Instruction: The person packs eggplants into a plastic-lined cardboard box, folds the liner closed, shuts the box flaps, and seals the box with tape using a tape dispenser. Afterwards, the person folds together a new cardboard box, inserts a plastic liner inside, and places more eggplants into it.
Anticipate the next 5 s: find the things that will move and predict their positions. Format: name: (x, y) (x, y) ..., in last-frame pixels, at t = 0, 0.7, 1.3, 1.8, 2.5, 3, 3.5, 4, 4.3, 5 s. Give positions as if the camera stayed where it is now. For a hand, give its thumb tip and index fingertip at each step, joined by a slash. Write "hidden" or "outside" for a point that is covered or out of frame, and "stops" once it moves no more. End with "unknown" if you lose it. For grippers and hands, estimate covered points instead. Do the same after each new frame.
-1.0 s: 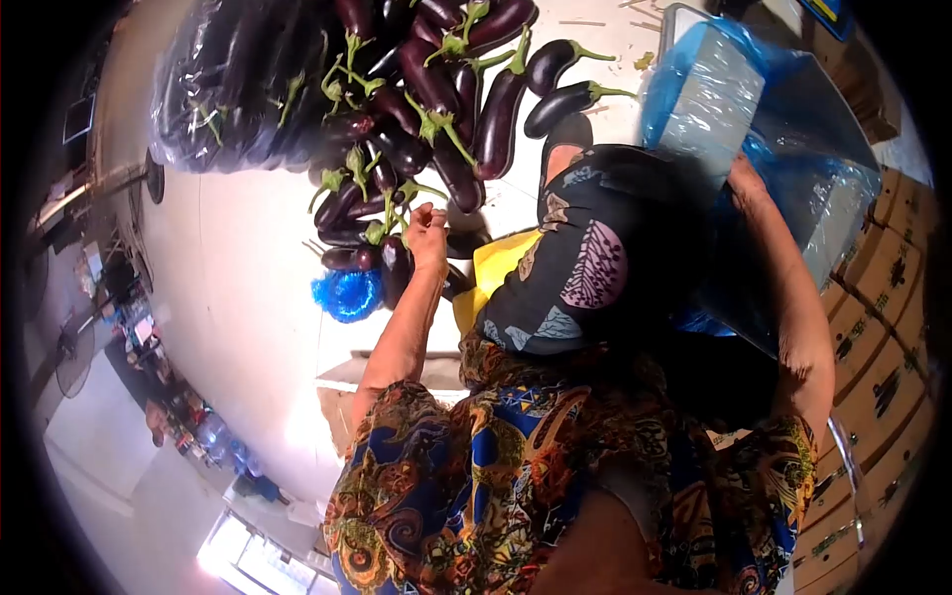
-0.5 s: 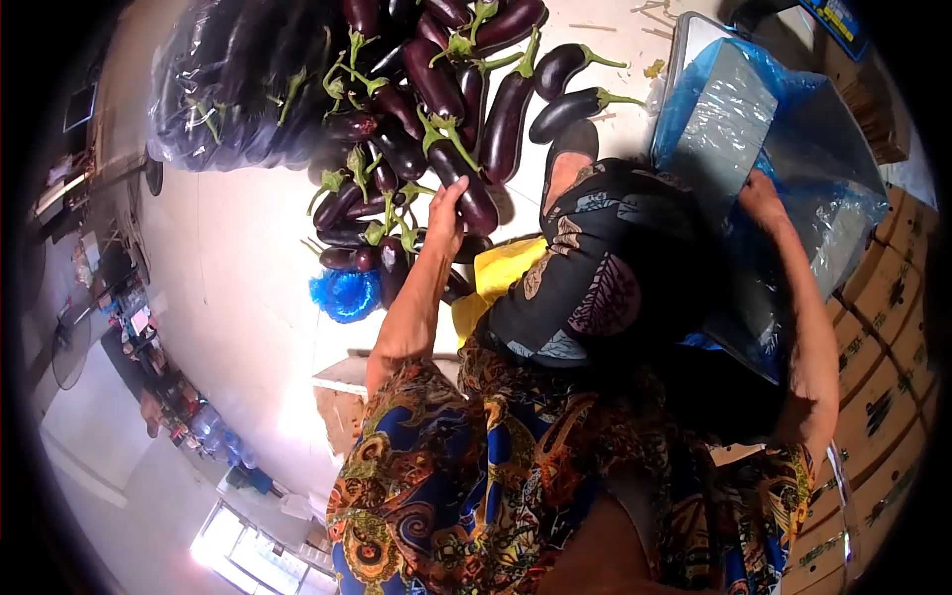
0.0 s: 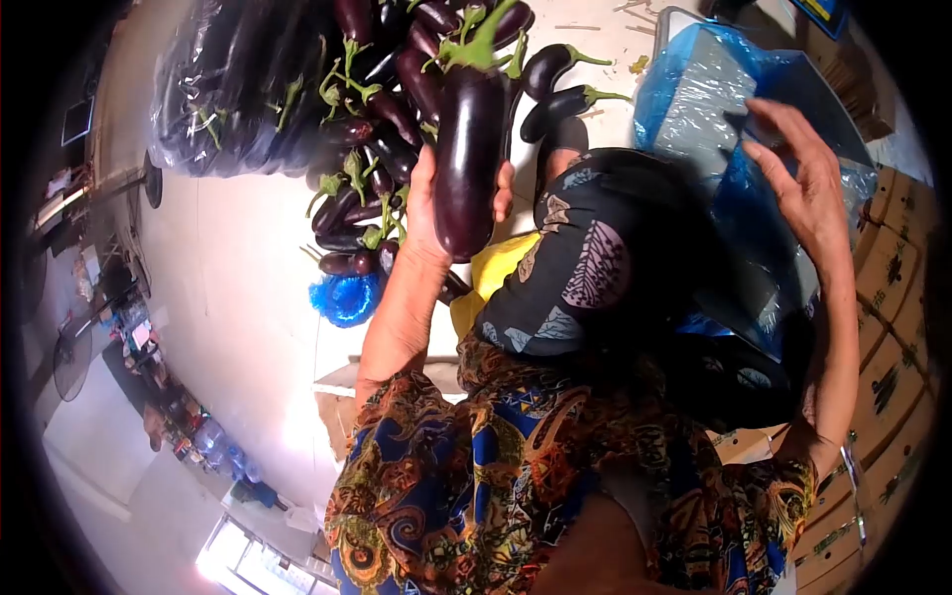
large dark purple eggplant: (469, 156) (777, 168) (747, 146) (730, 145) hidden hidden hidden hidden hidden (736, 161)
large dark purple eggplant: (393, 153) (393, 153) (398, 151) (460, 134) (763, 146) (819, 193) (733, 199) (759, 179) (784, 165) hidden
left hand: (413, 147)/(498, 139) (454, 148)/(461, 154) (403, 150)/(398, 156) (452, 150)/(459, 139) (717, 153)/(746, 96) (772, 169)/(836, 157) (510, 163)/(511, 159) (484, 219)/(491, 215) (478, 227)/(488, 227) (490, 236)/(494, 234)
right hand: (753, 143)/(750, 103) (784, 197)/(785, 191) (725, 169)/(739, 175) (717, 173)/(724, 184) (781, 176)/(756, 146) (787, 222)/(781, 152) (724, 216)/(745, 187) (738, 198)/(750, 173) (769, 180)/(771, 153) (703, 226)/(696, 210)

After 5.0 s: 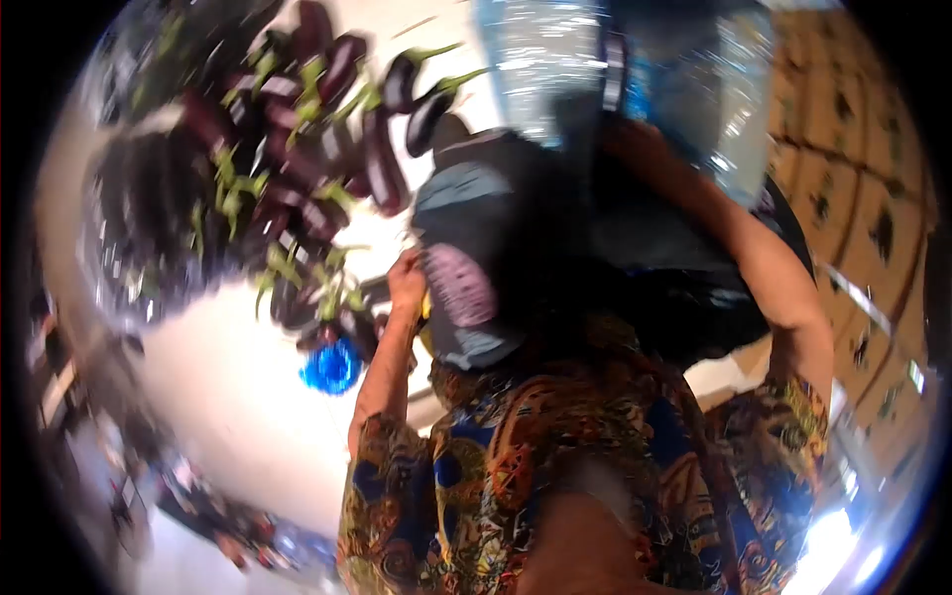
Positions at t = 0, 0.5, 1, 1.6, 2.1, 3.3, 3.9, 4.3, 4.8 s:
large dark purple eggplant: (387, 287) (387, 287) (398, 294) (310, 137) (647, 62) (603, 51) stops
large dark purple eggplant: (260, 230) (260, 230) (260, 230) hidden hidden (261, 229) (237, 195) (316, 24) (665, 62)
left hand: (424, 257)/(427, 252) (394, 320)/(388, 315) (401, 306)/(402, 273) (281, 133)/(311, 106) (670, 35)/(652, 47) (237, 222)/(226, 213) (234, 209)/(234, 185) (268, 38)/outside (466, 67)/(481, 53)
right hand: (615, 150)/(601, 137) (663, 149)/(648, 134) (665, 130)/(642, 110) (732, 54)/(761, 32) (715, 65)/(747, 42) (658, 68)/(659, 51) (640, 84)/(634, 71) (642, 54)/(625, 17) (659, 35)/(646, 35)

